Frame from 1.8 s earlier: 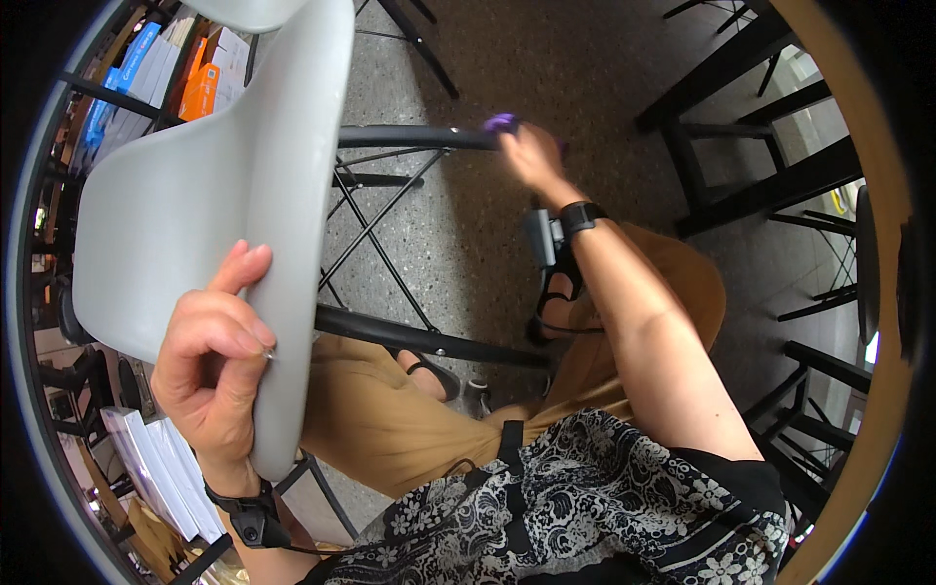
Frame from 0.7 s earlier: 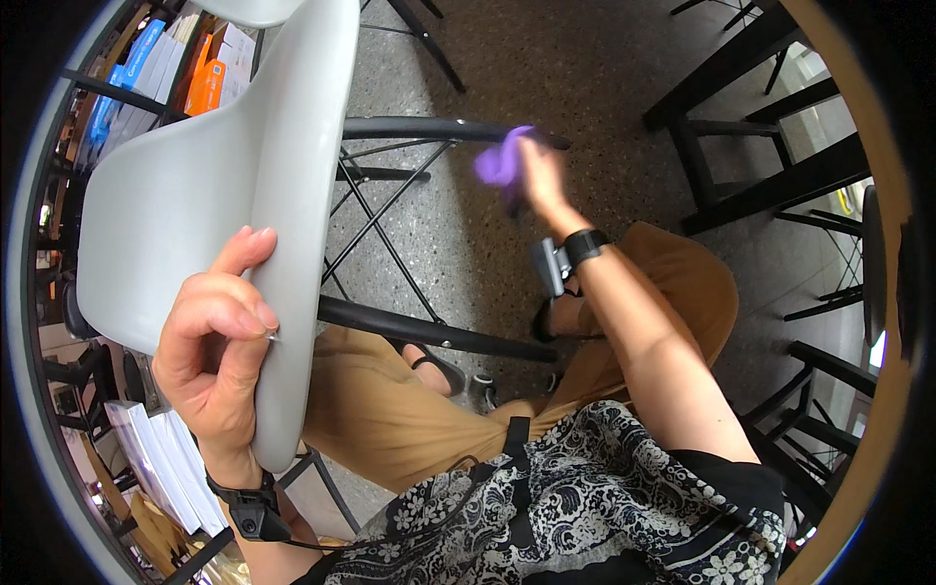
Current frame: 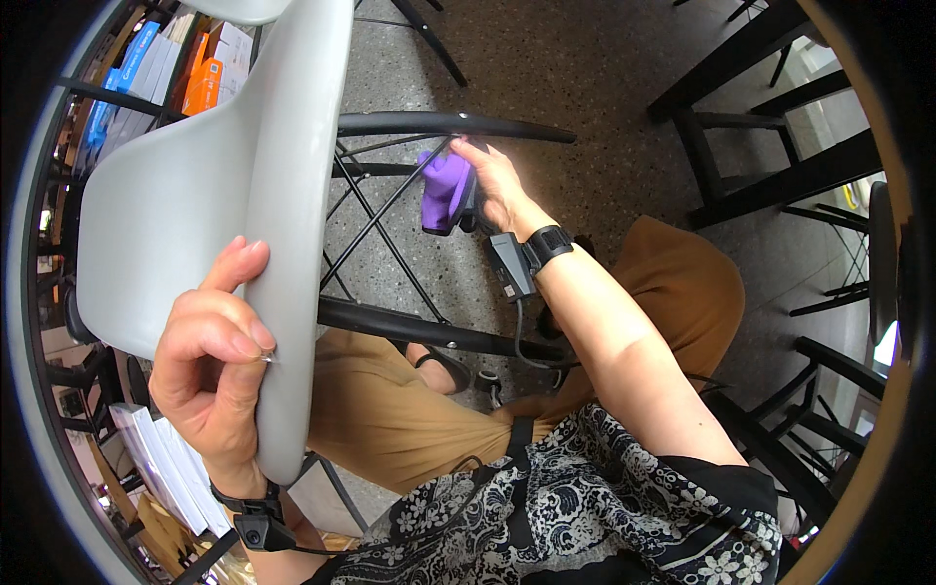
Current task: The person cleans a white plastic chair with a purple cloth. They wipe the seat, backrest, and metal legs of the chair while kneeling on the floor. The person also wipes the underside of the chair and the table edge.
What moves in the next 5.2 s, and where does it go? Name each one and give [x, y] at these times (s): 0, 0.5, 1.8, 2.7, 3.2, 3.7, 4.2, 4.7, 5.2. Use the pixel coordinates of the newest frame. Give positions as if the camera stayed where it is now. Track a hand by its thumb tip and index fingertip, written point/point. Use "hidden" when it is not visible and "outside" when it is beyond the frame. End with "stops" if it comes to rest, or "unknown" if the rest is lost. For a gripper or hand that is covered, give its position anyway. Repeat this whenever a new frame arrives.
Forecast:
white plastic chair with black legs: [278, 212] hidden [281, 213] [217, 235] [173, 274] [198, 237] [227, 232] [243, 217] [271, 222]
purple cloth with black trim: [446, 192] [456, 181] [447, 186] [427, 288] [360, 379] [467, 259] [435, 96] [480, 103] [386, 114]
scrap of clear plastic tape: [269, 358] hidden [274, 353] [290, 318] [282, 326] [257, 322] [244, 339] [239, 348] [284, 382]
right hand: [456, 140]/[454, 142] [465, 137]/[465, 141] [462, 134]/[457, 139] [413, 233]/[409, 219] [308, 323]/[302, 313] [488, 185]/[467, 146] [435, 101]/[426, 92] [484, 125]/[469, 109] [378, 139]/[395, 125]

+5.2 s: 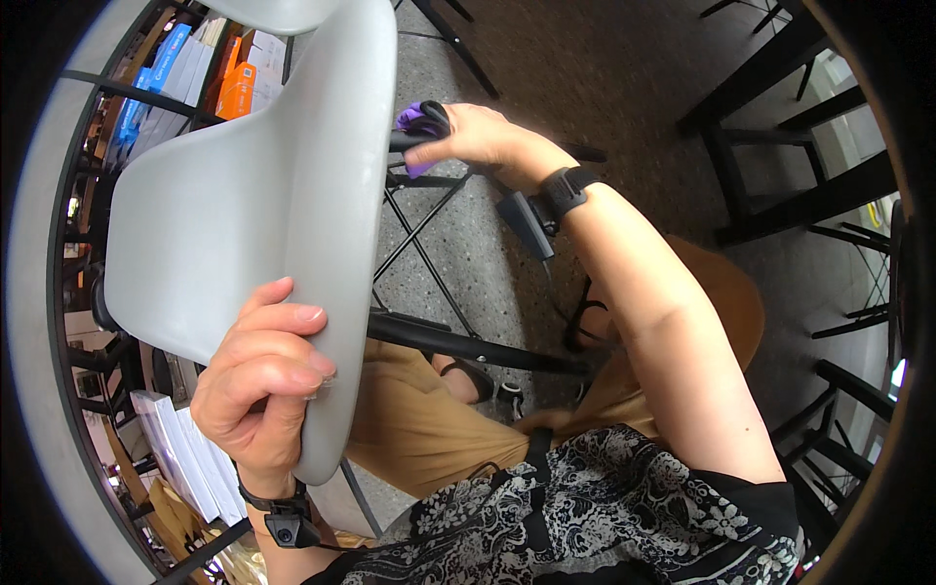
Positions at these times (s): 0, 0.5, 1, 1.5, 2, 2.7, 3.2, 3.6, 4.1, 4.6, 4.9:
white plastic chair with black legs: [307, 234] [300, 271] [279, 321] [289, 300] [336, 247] [305, 223] [314, 265] [340, 281] [331, 303] [321, 365] [349, 381]
purple cloth with black trim: [420, 129] [429, 203] [400, 266] [412, 262] [421, 265] [432, 268] [418, 279] [424, 306] [577, 152] [449, 188] [446, 227]
scrap of clear plastic tape: [317, 389] [299, 483] hidden hidden hidden hidden [303, 128] [454, 114] [405, 138] [365, 211] [412, 218]
left hand: [316, 377]/[307, 377] [288, 468]/[285, 475] [259, 468]/[261, 462] [266, 447]/[270, 440] [241, 351]/[242, 343] [244, 306]/[248, 301] [251, 117]/[318, 101] [445, 105]/[451, 106] [382, 119]/[396, 113] [346, 208]/[354, 193] [397, 225]/[403, 203]
right hand: [412, 154]/[428, 140] [422, 213]/[419, 193] [411, 281]/[409, 262] [425, 277]/[417, 255] [451, 247]/[453, 222] [432, 286]/[430, 264] [426, 304]/[426, 277] [421, 328]/[427, 299] [566, 152]/[555, 140] [456, 200]/[450, 179] [454, 241]/[439, 214]

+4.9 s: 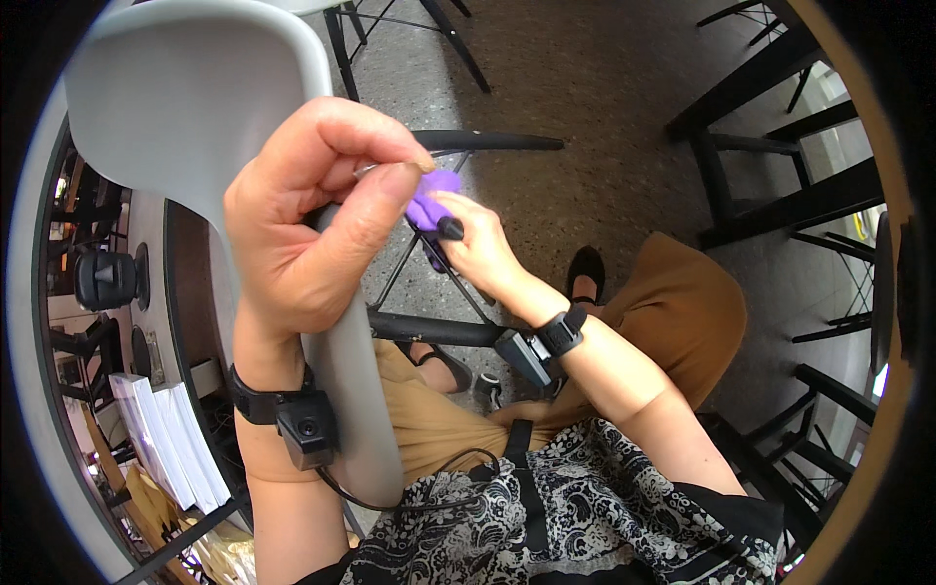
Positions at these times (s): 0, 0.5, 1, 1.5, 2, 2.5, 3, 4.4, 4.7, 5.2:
white plastic chair with black legs: [339, 329] [353, 325] [350, 321] [351, 317] [359, 316] [376, 313] [377, 318] [368, 325] [354, 324] [350, 319]
purple cloth with black trim: [434, 208] [440, 190] [481, 226] [482, 219] [418, 172] [402, 186] [404, 249] [413, 295] [501, 328] [451, 329]
scrap of clear plastic tape: [414, 170] [420, 170] [419, 160] [429, 161] [418, 155] [436, 154] [443, 155] [441, 154] [408, 152] [403, 166]
left hand: [399, 175]/[407, 155] [400, 171]/[408, 150] [400, 161]/[410, 148] [408, 164]/[421, 146] [402, 160]/[411, 140] [417, 158]/[426, 137] [426, 160]/[439, 142] [425, 147]/[440, 130] [390, 145]/[409, 126] [385, 149]/[399, 129]
right hand: [442, 223]/[429, 195] [452, 205]/[441, 181] [524, 184]/[485, 190] [532, 201]/[497, 189] [423, 170]/[401, 137] [408, 187]/[389, 175] [427, 276]/[402, 256] [453, 322]/[412, 290] [513, 356]/[484, 343] [468, 361]/[441, 340]

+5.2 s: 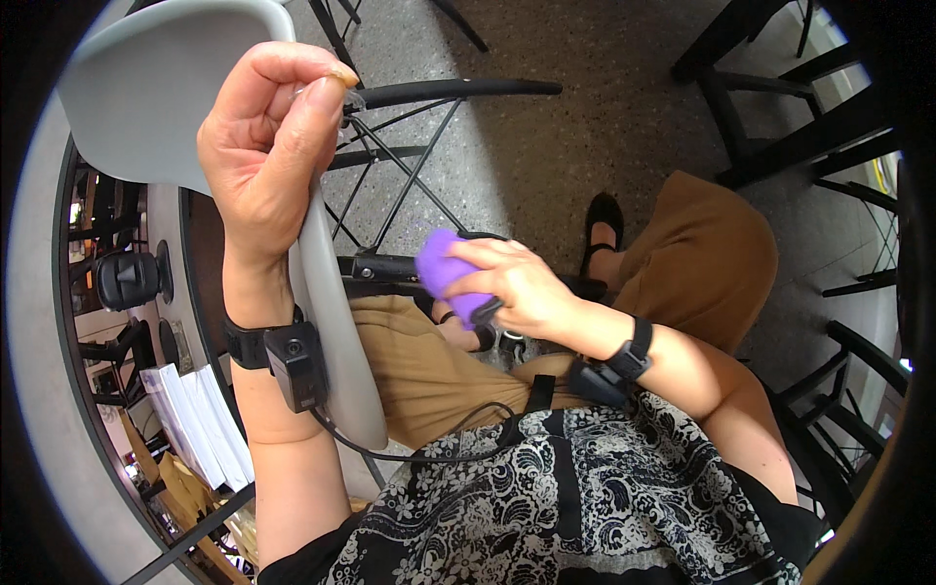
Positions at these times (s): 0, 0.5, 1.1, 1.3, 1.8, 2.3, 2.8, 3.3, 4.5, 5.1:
white plastic chair with black legs: [314, 241] [313, 233] [320, 239] [320, 233] [320, 188] [320, 80] [319, 56] [325, 57] [322, 66] [315, 38]
purple cloth with black trim: [453, 275] [475, 251] [407, 197] [381, 248] [353, 85] [350, 98] [317, 124] [382, 46] [462, 83] [441, 90]
scrap of clear plastic tape: [350, 95] [345, 94] [359, 89] [357, 90] [330, 118] [277, 144] [296, 139] [303, 143] [286, 167] [326, 132]
left hand: [331, 83]/[342, 65] [328, 83]/[338, 67] [334, 86]/[344, 63] [337, 80]/[349, 60] [300, 82]/[305, 70] [247, 126]/[261, 113] [266, 125]/[270, 114] [272, 124]/[277, 119] [266, 143]/[251, 155] [288, 107]/[292, 117]
right hand: [474, 307]/[444, 287] [483, 267]/[469, 250] [424, 225]/[393, 211] [418, 253]/[383, 238] [390, 99]/[363, 67] [383, 94]/[351, 79] [340, 138]/[305, 119] [421, 61]/[399, 33] [490, 94]/[465, 75] [462, 107]/[439, 75]

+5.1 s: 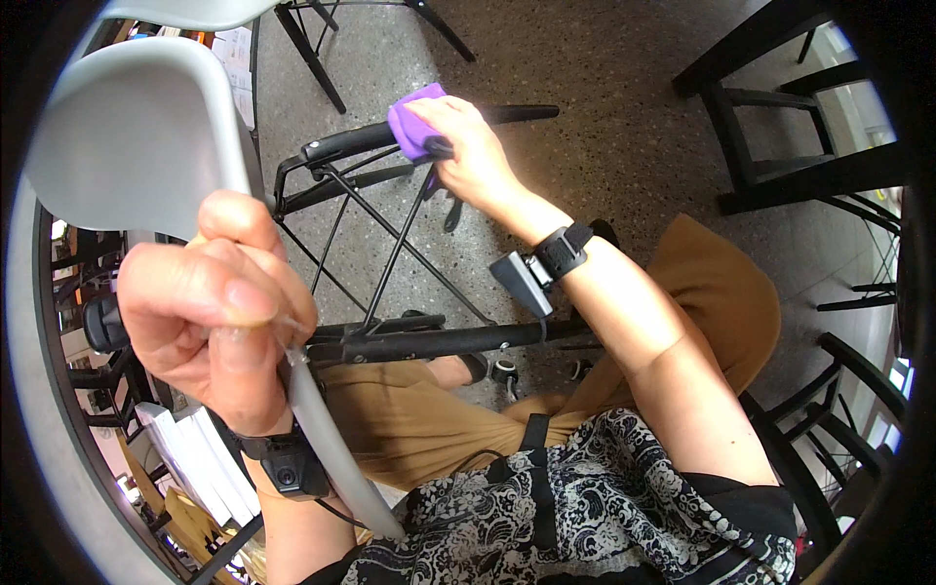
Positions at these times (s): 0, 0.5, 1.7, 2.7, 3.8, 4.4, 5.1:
white plastic chair with black legs: [241, 183] [312, 360] [311, 378] [316, 349] [321, 360] [249, 342] [268, 353]
purple cloth with black trim: [420, 124] [459, 146] [420, 217] [495, 225] [474, 292] [377, 311] [401, 321]
scrap of clear plastic tape: [287, 331] [298, 251] [290, 238] [330, 189] [318, 188] [207, 244] [233, 226]
left hand: [233, 320]/[242, 302] [275, 244]/[265, 222] [287, 233]/[278, 213] [310, 184]/[319, 170] [300, 186]/[307, 166] [179, 227]/[189, 210] [197, 214]/[215, 190]
right hand: [444, 142]/[417, 109] [468, 167]/[451, 133] [428, 225]/[403, 211] [523, 234]/[502, 204] [488, 303]/[467, 288] [417, 333]/[372, 307] [434, 356]/[406, 346]

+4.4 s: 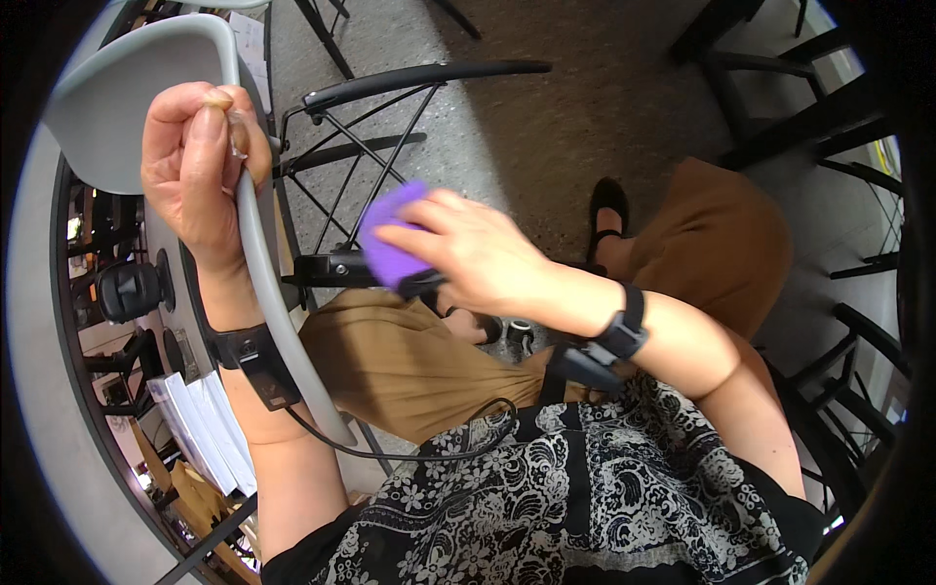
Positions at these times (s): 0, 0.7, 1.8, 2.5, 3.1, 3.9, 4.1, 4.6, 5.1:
white plastic chair with black legs: [260, 227] [279, 243] [296, 266] [336, 260] [314, 270] [308, 275] [304, 273] [311, 270] [343, 250]
purple cloth with black trim: [396, 241] [421, 257] [586, 259] [602, 246] [564, 261] [524, 253] [521, 229] [550, 253] [520, 247]
scrap of clear plastic tape: [234, 124] [262, 108] [273, 90] hidden hidden hidden hidden hidden hidden
left hand: [210, 107]/[223, 90] [230, 94]/[251, 73] [242, 75]/[265, 50] [303, 33]/[307, 31] [270, 50]/[275, 51] [262, 61]/[269, 58] [259, 56]/[265, 55] [263, 58]/[269, 54] [357, 27]/[358, 25]
right hand: [437, 267]/[391, 235] [454, 294]/[425, 284] [597, 277]/[585, 270] [597, 267]/[597, 267] [571, 273]/[552, 260] [539, 225]/[527, 215] [538, 218]/[538, 193] [560, 256]/[565, 254] [532, 270]/[534, 248]

